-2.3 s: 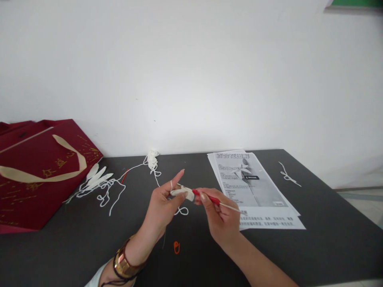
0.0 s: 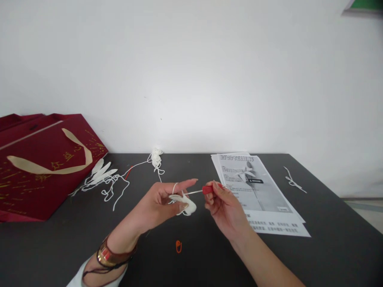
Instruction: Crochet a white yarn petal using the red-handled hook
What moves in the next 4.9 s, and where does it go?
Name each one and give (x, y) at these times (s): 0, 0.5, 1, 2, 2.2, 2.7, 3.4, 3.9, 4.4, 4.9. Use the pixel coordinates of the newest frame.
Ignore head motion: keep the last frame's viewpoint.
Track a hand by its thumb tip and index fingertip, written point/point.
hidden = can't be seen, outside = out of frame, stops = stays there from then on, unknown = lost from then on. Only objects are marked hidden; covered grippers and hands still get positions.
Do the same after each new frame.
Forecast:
red-handled crochet hook: (209, 189) (206, 188) (208, 201) (210, 204) (207, 200) (206, 191) (212, 199) (210, 194) (218, 193) (224, 198)
white crocheted petal: (184, 204) (194, 197) (203, 240) (207, 233) (201, 222) (196, 207) (188, 198) (189, 207) (189, 218) (187, 217)
left hand: (191, 205)/(197, 182) (195, 196)/(199, 182) (188, 226)/(184, 230) (191, 224)/(208, 194) (201, 222)/(204, 179) (200, 202)/(189, 165) (194, 193)/(176, 162) (190, 201)/(186, 165) (194, 213)/(188, 172) (192, 210)/(186, 172)
right hand: (214, 183)/(209, 185) (212, 181)/(206, 185) (210, 189)/(206, 198) (209, 191)/(207, 200) (208, 188)/(205, 196) (210, 183)/(206, 187) (207, 198)/(200, 193) (209, 193)/(205, 192) (219, 187)/(214, 194) (223, 195)/(217, 200)

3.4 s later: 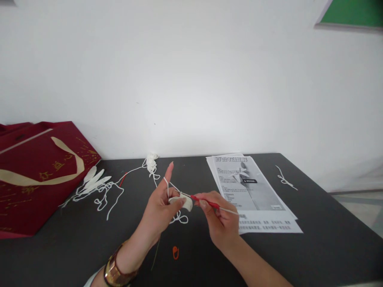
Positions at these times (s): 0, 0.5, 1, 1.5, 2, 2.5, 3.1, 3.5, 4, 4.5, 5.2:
red-handled crochet hook: (206, 202) (204, 197) (211, 196) (217, 200) (207, 222) (201, 214) (200, 218) (210, 212) (217, 191) (208, 190) (206, 204)
white crocheted petal: (183, 202) (184, 211) (183, 223) (181, 221) (178, 206) (186, 198) (181, 195) (181, 198) (184, 208) (185, 198) (182, 202)
left hand: (188, 197)/(170, 166) (184, 205)/(180, 169) (188, 217)/(183, 176) (186, 214)/(180, 176) (183, 201)/(172, 171) (186, 196)/(168, 168) (186, 193)/(165, 164) (185, 194)/(169, 164) (189, 207)/(180, 169) (187, 197)/(176, 169) (181, 201)/(183, 173)
right hand: (201, 201)/(194, 197) (203, 196)/(198, 195) (212, 189)/(207, 197) (216, 197)/(210, 203) (201, 223)/(193, 218) (202, 218)/(189, 211) (200, 222)/(187, 212) (207, 213)/(198, 208) (217, 185)/(212, 191) (208, 183)/(202, 186) (203, 205)/(197, 201)

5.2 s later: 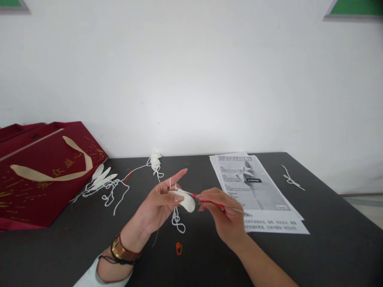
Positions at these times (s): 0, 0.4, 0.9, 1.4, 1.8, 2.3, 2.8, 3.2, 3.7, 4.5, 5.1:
red-handled crochet hook: (208, 202) (215, 198) (217, 202) (218, 203) (217, 201) (213, 196) (218, 200) (212, 206) (215, 198) (216, 194) (212, 192)
white crocheted petal: (184, 199) (180, 207) (175, 220) (172, 229) (171, 232) (174, 227) (181, 218) (183, 206) (179, 214) (177, 222) (187, 197)
left hand: (183, 198)/(185, 171) (178, 206)/(185, 173) (171, 218)/(190, 183) (168, 229)/(193, 191) (170, 233)/(193, 195) (174, 232)/(192, 193) (180, 219)/(189, 177) (182, 206)/(181, 167) (176, 212)/(183, 169) (177, 223)/(190, 182) (190, 196)/(182, 167)
right hand: (205, 203)/(199, 198) (212, 197)/(207, 196) (216, 203)/(210, 203) (218, 204)/(212, 204) (218, 200)/(213, 203) (215, 191)/(209, 196) (216, 199)/(211, 199) (208, 208)/(203, 204) (214, 197)/(210, 195) (216, 188)/(211, 193) (210, 190)/(205, 188)

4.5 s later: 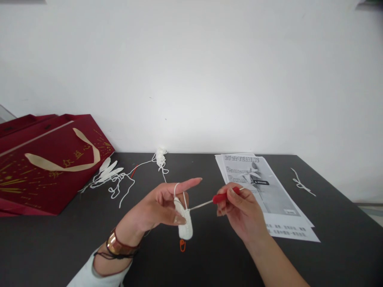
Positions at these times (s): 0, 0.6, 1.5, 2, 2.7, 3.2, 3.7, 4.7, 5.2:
red-handled crochet hook: (226, 195) (221, 192) (226, 199) (230, 201) (214, 190) (212, 188) (214, 188) (216, 193) (215, 193)
white crocheted petal: (184, 220) (194, 195) (188, 206) (181, 217) (195, 202) (197, 197) (197, 200) (205, 207) (205, 208)
left hand: (185, 221)/(198, 180) (197, 194)/(189, 165) (184, 202)/(193, 171) (177, 213)/(194, 181) (198, 202)/(202, 177) (197, 192)/(198, 179) (200, 196)/(198, 175) (202, 205)/(198, 176) (202, 206)/(198, 175)
right hand: (226, 188)/(220, 193) (219, 190)/(214, 187) (225, 198)/(220, 195) (231, 200)/(226, 201) (217, 183)/(211, 185) (216, 182)/(208, 185) (216, 182)/(209, 184) (207, 194)/(207, 193) (208, 195)/(208, 193)

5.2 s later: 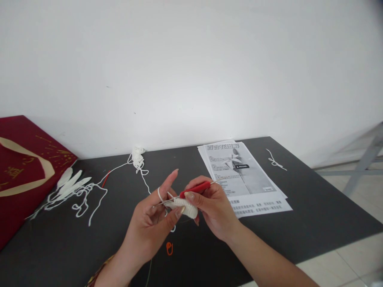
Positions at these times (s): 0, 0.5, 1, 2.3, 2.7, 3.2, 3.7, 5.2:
red-handled crochet hook: (195, 189) (195, 190) (195, 190) (198, 188) (198, 189) (194, 186) (190, 190) (206, 181)
white crocheted petal: (185, 208) (184, 209) (185, 208) (181, 204) (181, 201) (179, 201) (178, 202) (193, 198)
left hand: (182, 206)/(175, 172) (180, 207)/(175, 174) (180, 206)/(177, 175) (156, 189)/(167, 182) (172, 201)/(167, 160) (178, 197)/(162, 160) (178, 194)/(159, 160) (123, 162)/(138, 156)
right hand: (186, 193)/(187, 190) (186, 194)/(187, 191) (190, 189)/(187, 190) (190, 193)/(194, 190) (187, 194)/(192, 191) (188, 185)/(186, 186) (182, 191)/(181, 190) (198, 184)/(196, 184)

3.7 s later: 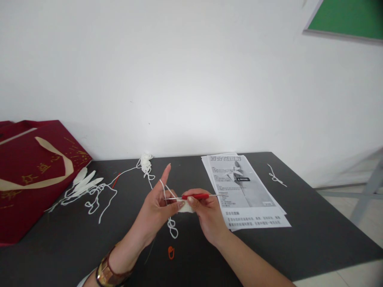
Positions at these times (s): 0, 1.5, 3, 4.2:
red-handled crochet hook: (195, 196) (210, 189) (206, 186) (196, 209)
white crocheted petal: (184, 206) (197, 203) (194, 193) (187, 193)
left hand: (185, 199)/(168, 167) (143, 167)/(155, 163) (195, 189)/(182, 165) (190, 192)/(183, 169)
right hand: (188, 197)/(187, 195) (202, 191)/(200, 191) (205, 183)/(198, 185) (196, 211)/(186, 202)

